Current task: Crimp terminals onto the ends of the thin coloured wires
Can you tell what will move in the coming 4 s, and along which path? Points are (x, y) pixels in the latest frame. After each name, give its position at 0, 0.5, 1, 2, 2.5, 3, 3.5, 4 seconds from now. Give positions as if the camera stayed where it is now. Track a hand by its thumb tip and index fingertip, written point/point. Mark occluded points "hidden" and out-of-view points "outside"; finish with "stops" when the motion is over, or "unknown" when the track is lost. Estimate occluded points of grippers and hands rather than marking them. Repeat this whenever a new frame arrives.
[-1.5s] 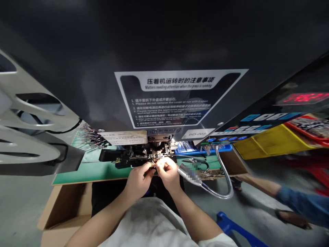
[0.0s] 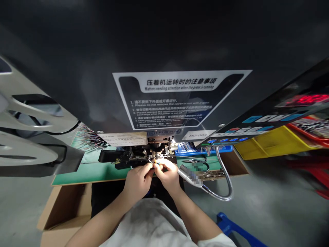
black-sleeved cable with thin coloured wires: (154, 167) (154, 167) (155, 169) (154, 168) (154, 169) (154, 169) (153, 187) (154, 190)
left hand: (151, 170)/(153, 171) (150, 170)/(154, 169) (151, 169)/(154, 169) (151, 170)/(153, 173) (150, 170)/(154, 169) (150, 170)/(154, 170) (155, 178)/(154, 173) (156, 176)/(156, 181)
right hand: (155, 164)/(154, 163) (156, 164)/(156, 161) (158, 165)/(154, 163) (156, 165)/(154, 164) (156, 166)/(154, 162) (156, 165)/(156, 162) (155, 177)/(161, 183) (157, 177)/(160, 183)

